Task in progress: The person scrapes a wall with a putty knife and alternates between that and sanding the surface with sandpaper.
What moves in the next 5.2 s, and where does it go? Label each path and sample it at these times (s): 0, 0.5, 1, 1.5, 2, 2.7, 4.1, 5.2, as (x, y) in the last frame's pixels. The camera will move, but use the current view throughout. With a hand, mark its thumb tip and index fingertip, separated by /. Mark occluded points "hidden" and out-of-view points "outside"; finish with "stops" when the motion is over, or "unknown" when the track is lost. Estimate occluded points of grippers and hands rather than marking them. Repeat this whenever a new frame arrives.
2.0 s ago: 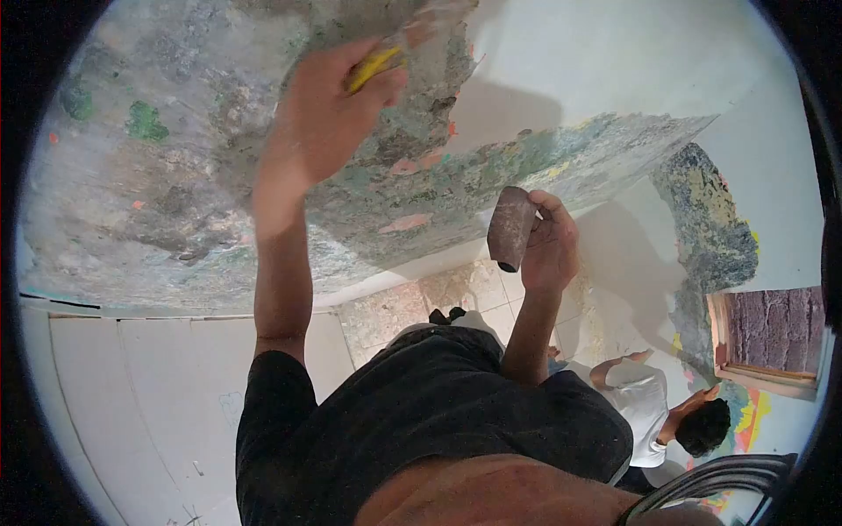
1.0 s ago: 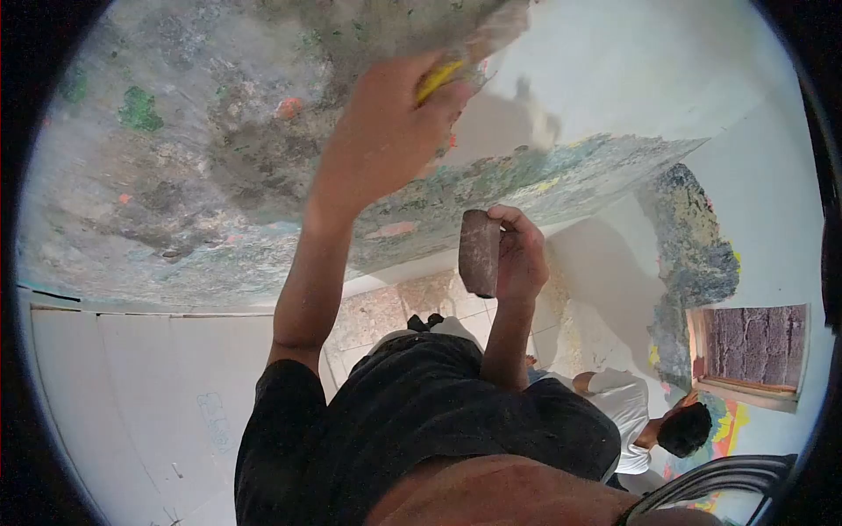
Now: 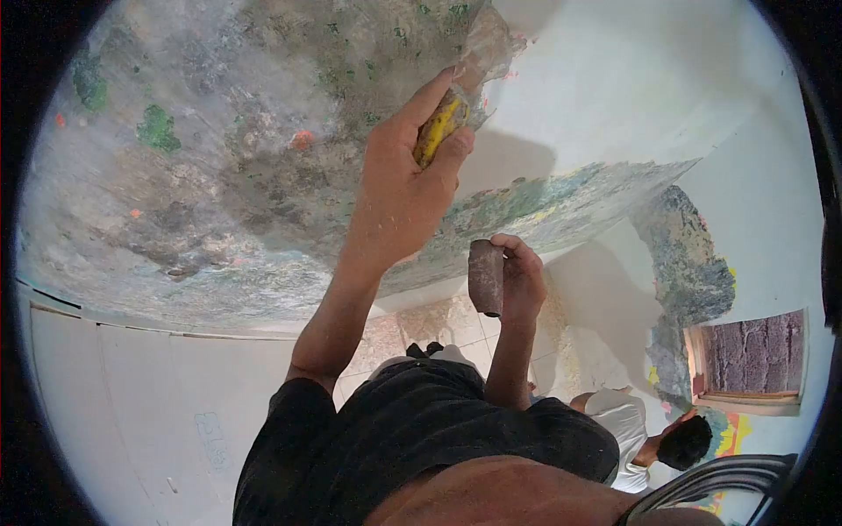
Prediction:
yellow-handled putty knife: (462, 89) (445, 83) (441, 84) (453, 80) (469, 85) (455, 106) (447, 73) (444, 65)
folded brown sandpaper: (485, 276) (493, 281) (491, 298) (485, 305) (489, 315) (497, 321) (493, 315) (474, 306)
left hand: (459, 139)/(448, 82) (447, 138)/(439, 87) (455, 130)/(438, 81) (464, 136)/(455, 88) (484, 136)/(471, 85) (489, 139)/(471, 88) (466, 121)/(450, 66) (464, 105)/(454, 53)
right hand: (536, 253)/(497, 240) (542, 259)/(503, 244) (539, 269)/(499, 253) (530, 274)/(491, 260) (531, 281)/(494, 268) (529, 280)/(497, 275) (495, 270)/(484, 275) (469, 258)/(458, 264)

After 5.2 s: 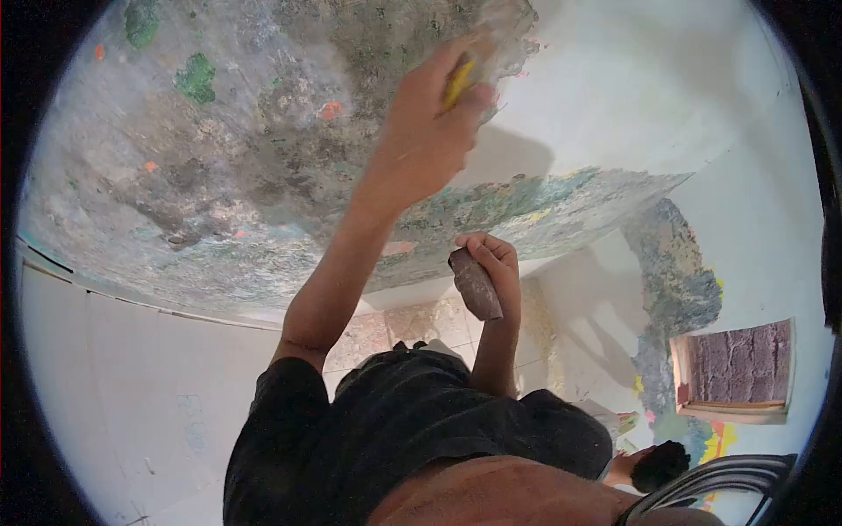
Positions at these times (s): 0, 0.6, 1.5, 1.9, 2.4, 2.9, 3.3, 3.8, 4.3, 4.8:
yellow-handled putty knife: (474, 55) (468, 44) (505, 12) (468, 21) (460, 19) (477, 29) (498, 19) (489, 24) (501, 31) (487, 197)
folded brown sandpaper: (475, 283) (486, 283) (479, 278) (479, 285) (483, 292) (486, 290) (482, 287) (481, 297) (474, 307) (459, 313)
left hand: (487, 89)/(481, 47) (503, 78)/(491, 37) (528, 53)/(514, 17) (504, 55)/(493, 18) (498, 50)/(487, 12) (510, 68)/(487, 16) (512, 51)/(489, 4) (517, 53)/(496, 6) (521, 62)/(508, 19) (484, 222)/(493, 208)
right hand: (473, 237)/(462, 242) (484, 238)/(472, 241) (476, 234)/(465, 239) (476, 239)/(464, 244) (481, 244)/(470, 248) (485, 242)/(472, 245) (481, 240)/(469, 244) (479, 245)/(466, 250) (471, 258)/(456, 264) (470, 260)/(452, 252)

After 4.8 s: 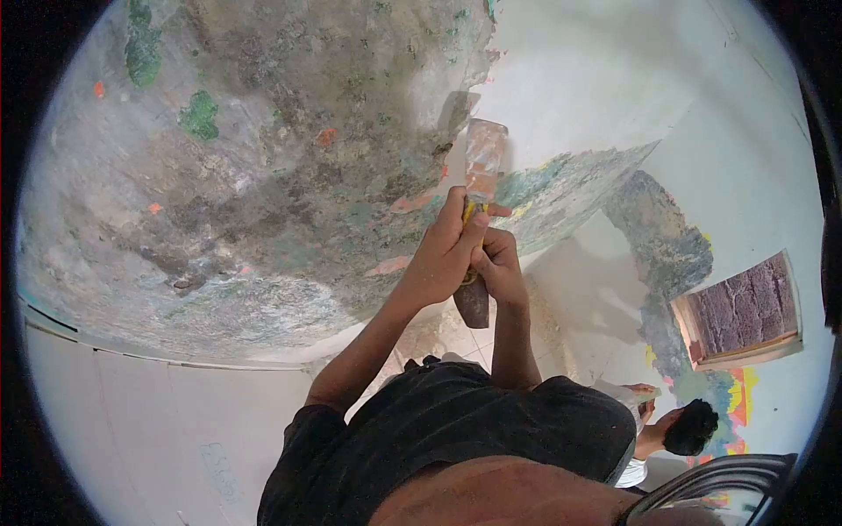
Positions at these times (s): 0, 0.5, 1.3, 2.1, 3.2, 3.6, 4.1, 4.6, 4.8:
yellow-handled putty knife: (479, 191) (503, 200) (510, 66) (512, 65) (515, 51) (506, 10) (512, 27) outside outside
folded brown sandpaper: (472, 300) (448, 267) (402, 277) (399, 273) (394, 292) (394, 288) (392, 287) (404, 292) (402, 294)
left hand: (480, 212)/(485, 201) (449, 276)/(435, 256) (403, 287)/(389, 277) (399, 288)/(384, 276) (395, 296)/(379, 286) (394, 292)/(381, 281) (392, 292)/(378, 279) (401, 295)/(389, 284) (401, 297)/(389, 286)
right hand: (474, 249)/(455, 247) (465, 234)/(456, 232) (518, 79)/(484, 76) (523, 71)/(496, 69) (519, 63)/(499, 59) (515, 24)/(492, 21) (516, 41)/(493, 34) outside outside

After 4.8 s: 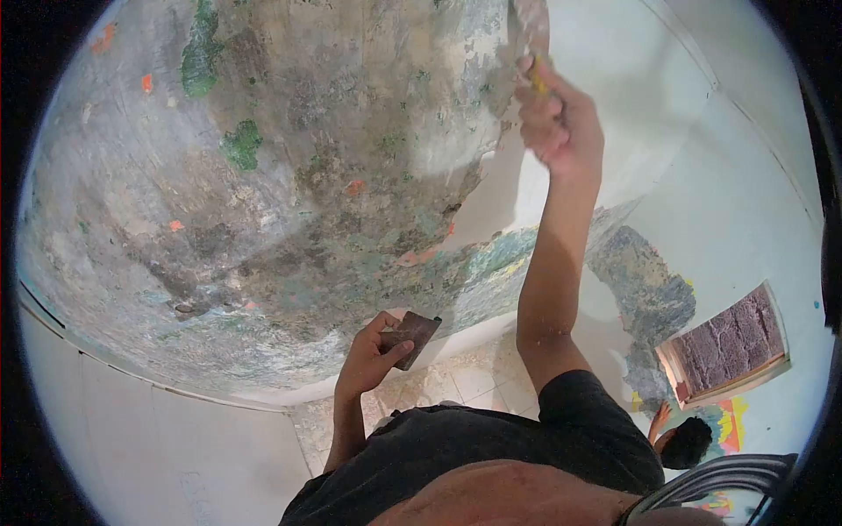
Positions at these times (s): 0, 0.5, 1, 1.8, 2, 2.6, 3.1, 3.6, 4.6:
yellow-handled putty knife: (537, 59) (538, 69) (540, 44) (534, 33) (545, 11) (547, 16) (542, 20) (528, 36) (541, 47)
folded brown sandpaper: (412, 339) (411, 347) (411, 352) (396, 357) (396, 359) (388, 358) (385, 359) (384, 360) (375, 368)
left hand: (411, 342)/(400, 332) (410, 349)/(396, 338) (410, 356)/(398, 346) (396, 366)/(382, 354) (395, 362)/(382, 350) (388, 363)/(374, 352) (386, 363)/(369, 353) (383, 365)/(370, 352) (373, 371)/(361, 361)
right hand: (544, 64)/(530, 64) (544, 69)/(526, 66) (551, 39)/(538, 38) (549, 40)/(535, 38) (553, 12)/(539, 13) (544, 26)/(532, 26) (539, 21)/(530, 24) (528, 33)/(519, 34) (545, 46)/(529, 46)

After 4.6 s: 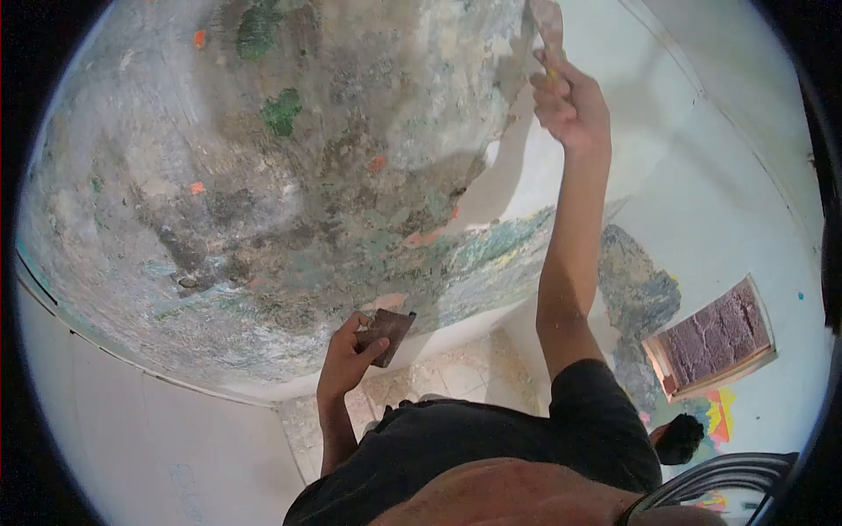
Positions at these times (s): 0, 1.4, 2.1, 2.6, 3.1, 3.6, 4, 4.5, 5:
yellow-handled putty knife: (550, 53) (528, 10) (528, 10) (523, 12) (528, 12) (535, 16) (539, 20) stops
folded brown sandpaper: (387, 337) (375, 318) (373, 314) (373, 311) (373, 310) (378, 306) (396, 302) stops
left hand: (385, 340)/(372, 330) (373, 321)/(362, 313) (372, 315)/(361, 308) (372, 315)/(362, 307) (372, 314)/(359, 306) (377, 307)/(365, 298) (394, 310)/(383, 301) (392, 312)/(382, 304) (399, 311)/(388, 303)
right hand: (553, 51)/(540, 51) (516, 20)/outside (524, 18)/outside (521, 20)/outside (524, 23)/outside (533, 32)/(540, 8) (534, 31)/(541, 6) (533, 31)/(537, 5) (537, 32)/(544, 10)

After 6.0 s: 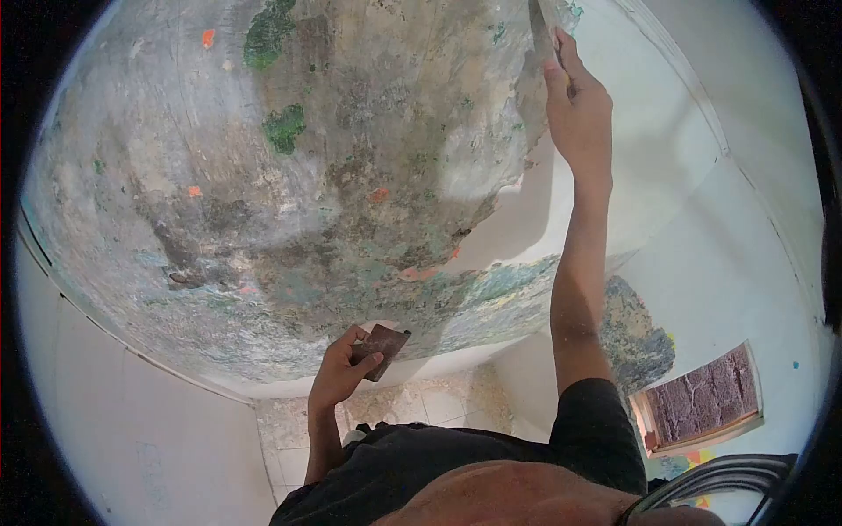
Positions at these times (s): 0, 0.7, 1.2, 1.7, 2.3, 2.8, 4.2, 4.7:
yellow-handled putty knife: (556, 45) (569, 53) (584, 60) (572, 56) (530, 117) (478, 244) (557, 181) (556, 171)
folded brown sandpaper: (382, 351) (368, 350) (360, 342) (364, 334) (376, 332) (376, 340) (380, 343) (398, 346)
left hand: (379, 356)/(369, 346) (366, 353)/(357, 344) (358, 346)/(347, 335) (363, 337)/(354, 326) (374, 335)/(365, 325) (373, 343)/(365, 332) (378, 346)/(368, 337) (397, 351)/(384, 340)
right hand: (553, 63)/(560, 35) (558, 62)/(577, 38) (571, 68)/(589, 47) (564, 70)/(577, 46) (518, 129)/(540, 100) (465, 254)/(487, 230) (565, 173)/(561, 192) (562, 171)/(553, 150)

